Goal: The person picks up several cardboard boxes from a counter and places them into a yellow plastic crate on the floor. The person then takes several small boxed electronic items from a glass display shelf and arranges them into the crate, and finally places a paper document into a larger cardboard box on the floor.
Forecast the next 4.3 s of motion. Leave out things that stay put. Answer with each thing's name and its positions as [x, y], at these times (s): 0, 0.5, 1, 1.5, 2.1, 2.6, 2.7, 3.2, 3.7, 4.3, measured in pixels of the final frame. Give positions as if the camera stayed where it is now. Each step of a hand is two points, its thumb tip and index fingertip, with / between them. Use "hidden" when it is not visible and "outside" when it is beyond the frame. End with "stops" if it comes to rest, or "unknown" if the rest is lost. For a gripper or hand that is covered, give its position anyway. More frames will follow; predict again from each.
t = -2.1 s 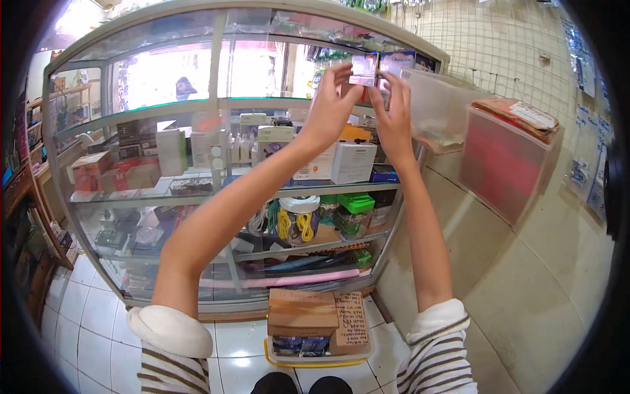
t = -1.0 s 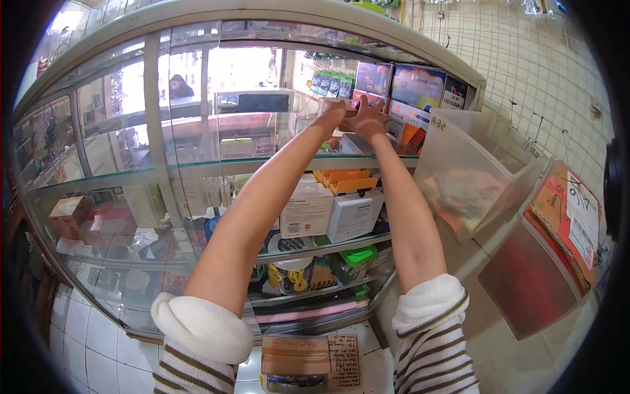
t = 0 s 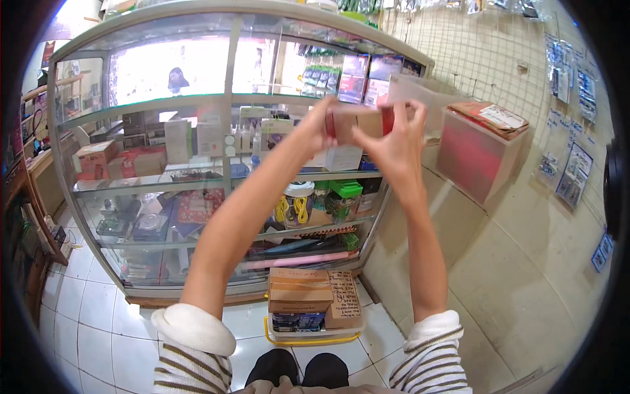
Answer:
cardboard box with red tape: [362, 122] [320, 260] [306, 279] [303, 277] [312, 299] [309, 293] [305, 291] [302, 279] [329, 313] [382, 347]
yellow-handled plastic crate of cardboard boxes: [314, 313] [314, 313] [314, 313] [314, 313] [318, 331] [317, 326] [314, 325] [314, 324] [330, 353] [367, 382]
left hand: [341, 95]/[351, 108] [288, 260]/[280, 259] [284, 287]/[267, 284] [279, 273]/[264, 270] [271, 310]/[268, 307] [273, 309]/[271, 306] [270, 307]/[270, 305] [268, 301]/[268, 302] [286, 324]/[288, 323] [336, 347]/[333, 348]
right hand: [358, 129]/[390, 105] [347, 299]/[361, 270] unknown

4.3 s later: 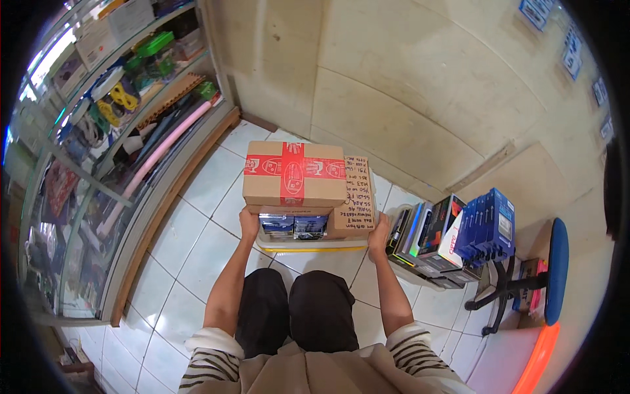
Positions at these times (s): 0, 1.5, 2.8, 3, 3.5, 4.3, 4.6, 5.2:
cardboard box with red tape: [294, 173] [348, 133] [348, 133] [348, 133] [348, 133] [370, 163] [401, 167] [418, 154]
yellow-handled plastic crate of cardboard boxes: [315, 220] [348, 186] [349, 184] [349, 184] [349, 184] [363, 213] [385, 216] [397, 208]
plastic crate of boxed electronics: [438, 241] [438, 241] [465, 249] [467, 247] [473, 245] stops
left hand: [257, 203]/[257, 205] [292, 164]/[292, 161] [418, 262]/[419, 238] [423, 259]/[426, 237] [287, 208]/[282, 195] [319, 212]/[310, 196] [344, 215]/[334, 196] [364, 198]/[355, 180]
right hand: [374, 217]/[378, 214] [402, 203]/[410, 192] [458, 284]/[462, 286] [463, 284]/[465, 286] [399, 207]/[410, 203] [408, 248]/[418, 234] [419, 250]/[427, 243] [428, 237]/[435, 233]

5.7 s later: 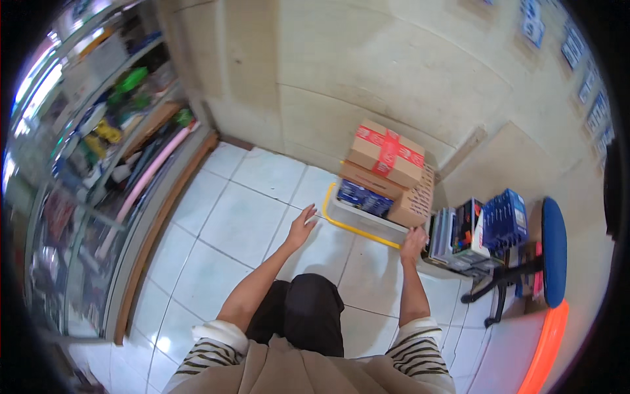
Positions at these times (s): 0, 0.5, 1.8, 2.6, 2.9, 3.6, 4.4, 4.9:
clear plastic crate with yellow handles: hidden hidden outside outside outside [174, 334] [177, 221] [182, 204]
left hand: [316, 221]/[312, 203] [215, 343]/[210, 338] outside outside outside [200, 368]/[186, 361] [177, 266]/[157, 267] [169, 241]/[157, 235]
right hand: [410, 230]/[416, 229] [358, 284]/[362, 278] [187, 318]/[187, 319] outside outside [178, 303]/[170, 285] [212, 218]/[220, 192] [222, 179]/[237, 158]

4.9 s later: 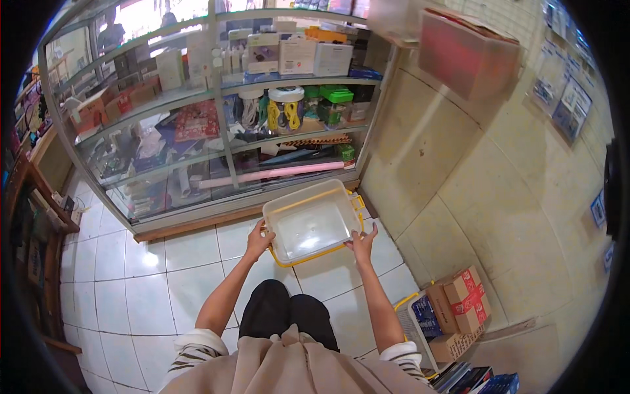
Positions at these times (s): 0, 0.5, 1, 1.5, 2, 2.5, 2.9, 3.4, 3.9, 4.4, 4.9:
slim blue product box: [365, 73] [365, 73] [365, 73] [365, 73] [365, 73] [365, 73] [362, 72] [359, 65] [362, 94] [300, 210] [291, 220]
left hand: [274, 234]/[266, 220] [278, 233]/[270, 218] [275, 236]/[270, 223] [288, 216]/[281, 205] [332, 115]/[331, 100] [346, 90]/[350, 73] [351, 88]/[352, 72] [348, 83]/[347, 67] [342, 89]/[338, 76] [291, 214]/[287, 206] [280, 223]/[279, 215]
right hand: [353, 231]/[373, 224] [342, 242]/[347, 232] [336, 245]/[338, 236] [349, 225]/[352, 219] [357, 116]/[358, 108] [353, 81]/[359, 70] [357, 84]/[358, 71] [369, 75]/[370, 66] [373, 108]/[377, 98] [314, 214]/[314, 205] [303, 224]/[303, 216]

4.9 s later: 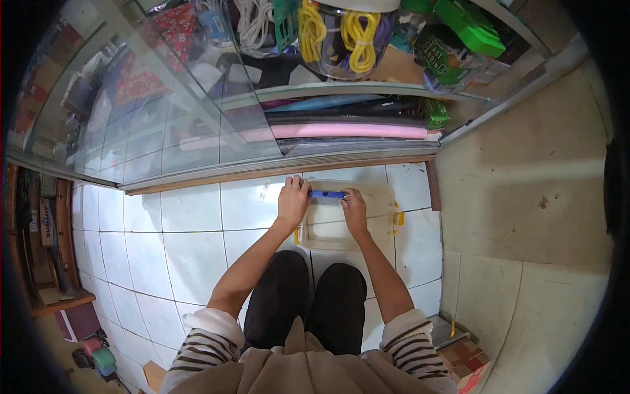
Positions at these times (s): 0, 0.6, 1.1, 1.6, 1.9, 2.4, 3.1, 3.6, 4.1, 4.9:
slim blue product box: [326, 196] [327, 197] [323, 197] [323, 197] [323, 197] [323, 197] [323, 197] [332, 191] stops
pale grey Samsung box: outside outside outside outside [554, 78] [371, 208] [363, 193] [361, 194] [362, 187] [361, 193]
right hand: [341, 200]/[344, 190] [347, 199]/[352, 187] [523, 23]/[537, 11] outside [545, 119]/[577, 97] [383, 216]/[396, 196] [378, 199]/[379, 189] [357, 200]/[366, 207] [358, 195]/[362, 195] [336, 210]/[333, 206]

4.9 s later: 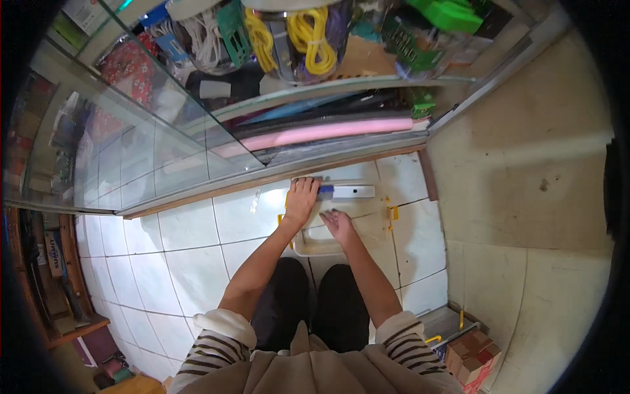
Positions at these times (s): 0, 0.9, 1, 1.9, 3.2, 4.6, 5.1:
white product box with orange logo: hidden hidden hidden [346, 225] [312, 229] stops
orange product box: outside outside outside outside outside [412, 152] [362, 198]
right hand: [330, 211]/[328, 207] outside outside [362, 230]/[382, 197] [349, 198]/[351, 183] [426, 201]/[467, 151] [375, 210]/[380, 194]

